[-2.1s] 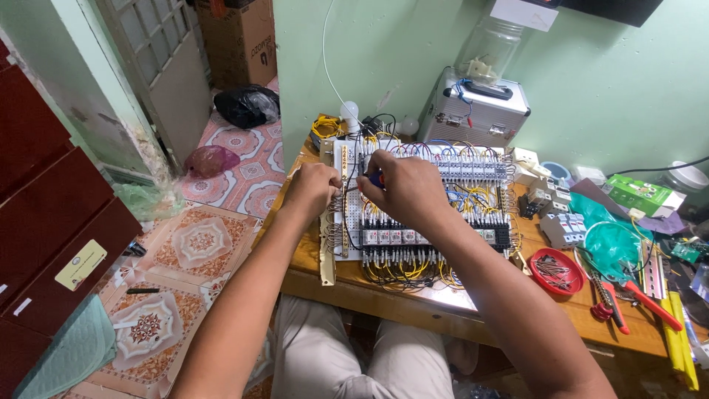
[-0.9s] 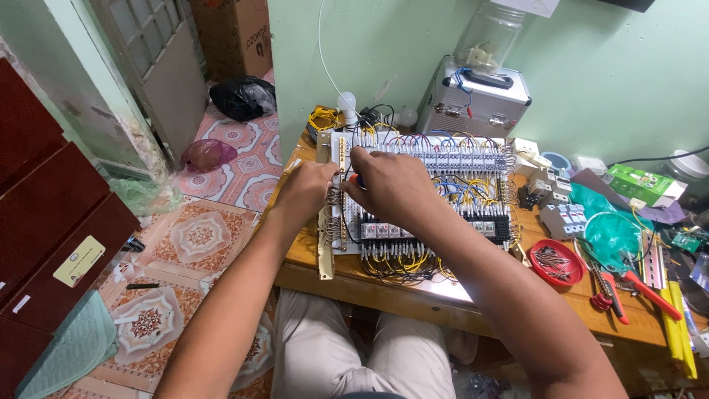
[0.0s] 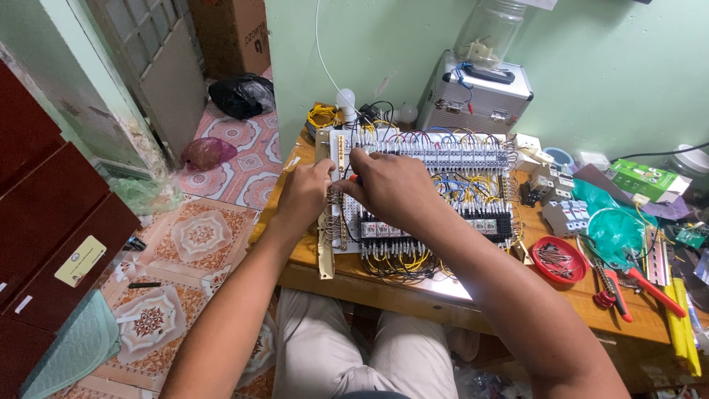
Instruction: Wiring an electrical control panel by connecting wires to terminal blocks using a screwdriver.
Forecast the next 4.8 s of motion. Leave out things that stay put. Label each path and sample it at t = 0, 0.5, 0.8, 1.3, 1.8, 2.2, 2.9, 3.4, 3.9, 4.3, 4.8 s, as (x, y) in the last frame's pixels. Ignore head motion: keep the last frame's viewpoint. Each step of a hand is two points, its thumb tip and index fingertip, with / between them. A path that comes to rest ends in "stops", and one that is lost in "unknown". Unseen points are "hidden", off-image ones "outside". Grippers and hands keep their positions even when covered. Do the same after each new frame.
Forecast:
screwdriver with blue and orange handle: (353, 178) (351, 173) hidden hidden hidden hidden hidden hidden (394, 180) (608, 249) hidden
left hand: (327, 186)/(334, 177) (328, 179)/(334, 175) (330, 180)/(335, 177) (325, 184)/(331, 175) (336, 179)/(340, 189) (330, 183)/(337, 180) (327, 183)/(328, 170) (332, 181)/(334, 179) (321, 179)/(318, 171) (321, 192)/(318, 191) (324, 194)/(321, 196)
right hand: (336, 181)/(359, 175) (355, 177)/(350, 162) (357, 175)/(349, 166) (349, 171)/(344, 164) (343, 182)/(344, 170) (350, 181)/(343, 173) (355, 181)/(348, 177) (354, 181)/(349, 180) (388, 184)/(389, 171) (599, 229)/(591, 218) (583, 262)/(579, 263)

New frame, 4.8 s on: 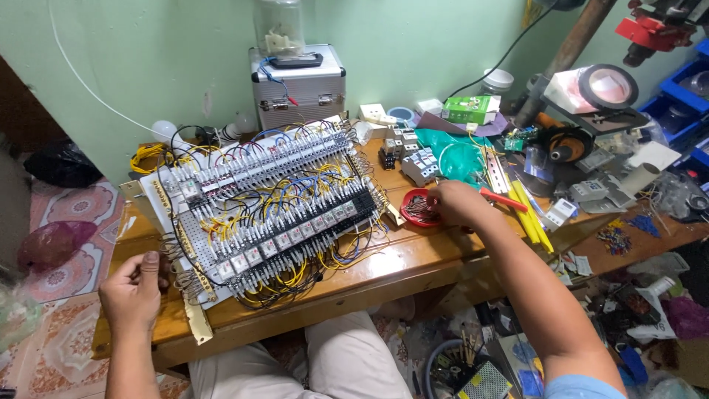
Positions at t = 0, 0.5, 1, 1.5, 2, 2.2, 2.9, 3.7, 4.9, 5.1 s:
screwdriver with blue and orange handle: hidden hidden hidden (480, 188) (350, 271) (310, 303) (345, 308) (353, 311) stops
short black jumper wire: hidden hidden (435, 197) (456, 192) (305, 277) (266, 316) (156, 243) (162, 235) stops
left hand: (156, 254)/(159, 257) (154, 257)/(156, 260) (145, 254)/(154, 262) (149, 256)/(148, 257) (254, 303)/(248, 286) (261, 316)/(257, 317) (151, 244)/(146, 238) (136, 235)/(150, 240) (145, 236)/(159, 236) (136, 239)/(160, 234)
right hand: (435, 206)/(434, 208) (440, 202)/(434, 205) (444, 202)/(441, 200) (465, 191)/(455, 189) (317, 277)/(315, 269) (271, 312)/(274, 305) (319, 304)/(316, 306) (327, 309)/(323, 310) stops

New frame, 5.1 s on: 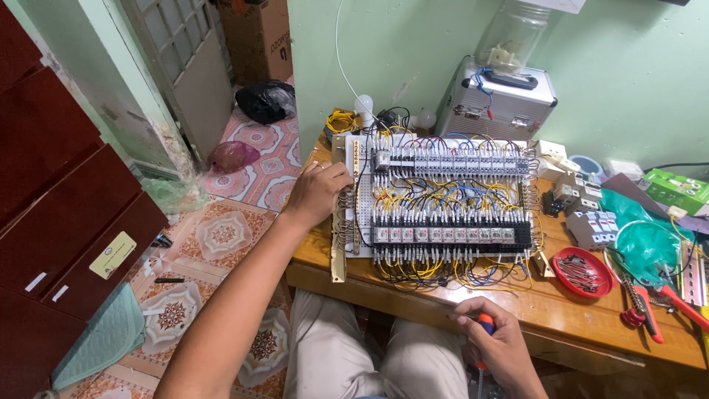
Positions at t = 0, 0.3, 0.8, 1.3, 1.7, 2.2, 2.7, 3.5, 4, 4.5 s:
screwdriver with blue and orange handle: (484, 334) (474, 324) (417, 208) (379, 188) (380, 184) (361, 176) (362, 177) hidden hidden hidden
right hand: (459, 317)/(454, 317) (466, 319)/(453, 302) (413, 221)/(422, 220) (378, 191)/(383, 189) (373, 186)/(374, 182) (362, 172)/(365, 161) (363, 171)/(359, 153) (364, 169)/(356, 150) (354, 164)/(365, 151) (357, 177)/(367, 165)

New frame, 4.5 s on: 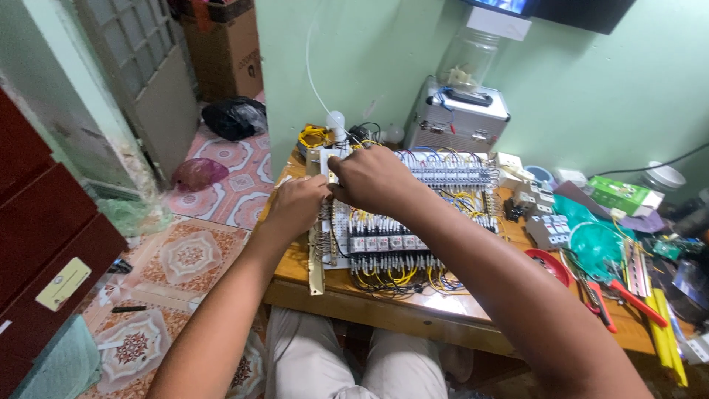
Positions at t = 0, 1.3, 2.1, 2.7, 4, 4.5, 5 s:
screwdriver with blue and orange handle: hidden hidden (346, 183) (339, 187) (334, 184) (387, 193) (444, 201)
left hand: (317, 198)/(322, 201) (313, 186)/(318, 179) (313, 199)/(320, 199) (310, 198)/(322, 198) (305, 208)/(324, 195) stops
right hand: (333, 190)/(343, 178) (337, 188)/(345, 185) (343, 187)/(352, 175) (338, 194)/(339, 176) (335, 186)/(330, 180) stops

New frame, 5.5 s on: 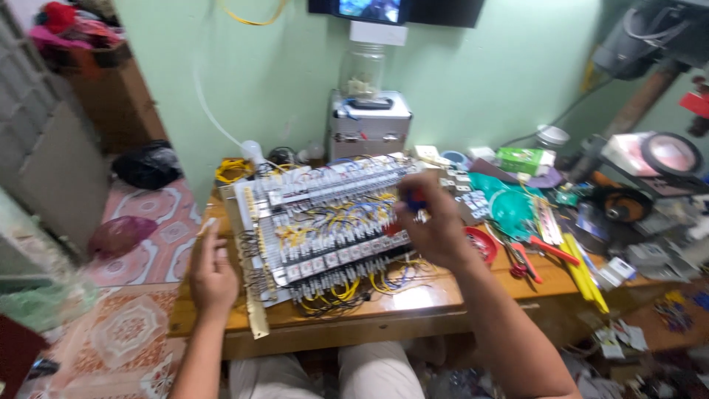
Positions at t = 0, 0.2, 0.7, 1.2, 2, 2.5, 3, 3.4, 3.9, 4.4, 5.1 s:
screwdriver with blue and orange handle: (410, 206) (494, 219) hidden hidden hidden (481, 255) (362, 335) (364, 325) (395, 323) stops
short black jumper wire: hidden hidden hidden hidden (482, 236) (452, 252) (328, 344) (292, 309) (246, 235) (246, 234) (254, 225)
left hand: (217, 251)/(216, 225) (216, 249)/(210, 227) (223, 253)/(218, 239) (221, 254)/(218, 241) (220, 256)/(217, 243) (206, 254)/(200, 242) (330, 346)/(323, 343) (273, 298)/(283, 306) (241, 232)/(239, 229) (240, 229)/(242, 230) (232, 228)/(251, 233)
right hand: (397, 202)/(397, 183) (482, 209)/(473, 205) (489, 244)/(479, 241) (492, 245)/(487, 247) (491, 243)/(483, 236) (463, 262)/(453, 245) (333, 342)/(345, 335) (339, 330)/(346, 323) (371, 324)/(381, 319) (377, 326)/(387, 318) (383, 331)/(381, 323)

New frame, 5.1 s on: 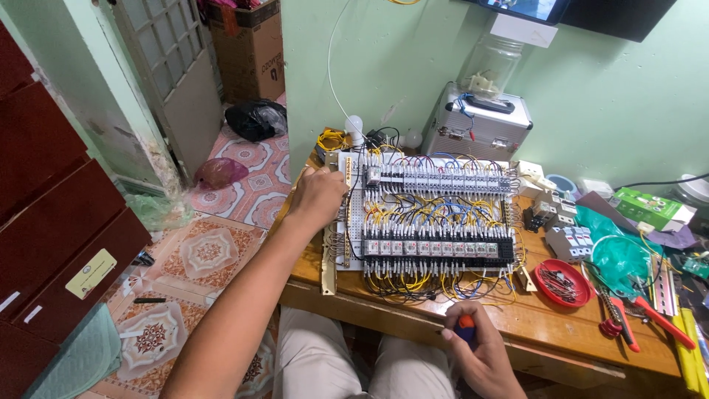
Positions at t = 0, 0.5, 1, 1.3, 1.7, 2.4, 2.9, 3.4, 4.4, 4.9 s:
screwdriver with blue and orange handle: (465, 331) (466, 290) (376, 194) (369, 194) (368, 192) hidden hidden hidden hidden hidden
left hand: (327, 190)/(341, 200) (326, 190)/(343, 188) (332, 198)/(339, 205) (332, 199)/(336, 204) (337, 194)/(339, 200) (333, 195)/(335, 199) (334, 195)/(335, 202) (334, 199)/(335, 201) (330, 197)/(338, 192) (332, 204)/(334, 192)
right hand: (448, 332)/(448, 324) (447, 293)/(450, 278) (371, 199)/(380, 196) (364, 193)/(368, 193) (366, 193)/(368, 193) (349, 192)/(348, 178) (344, 186)/(348, 176) (349, 180)/(348, 169) (332, 184)/(335, 181) (344, 177)/(347, 174)

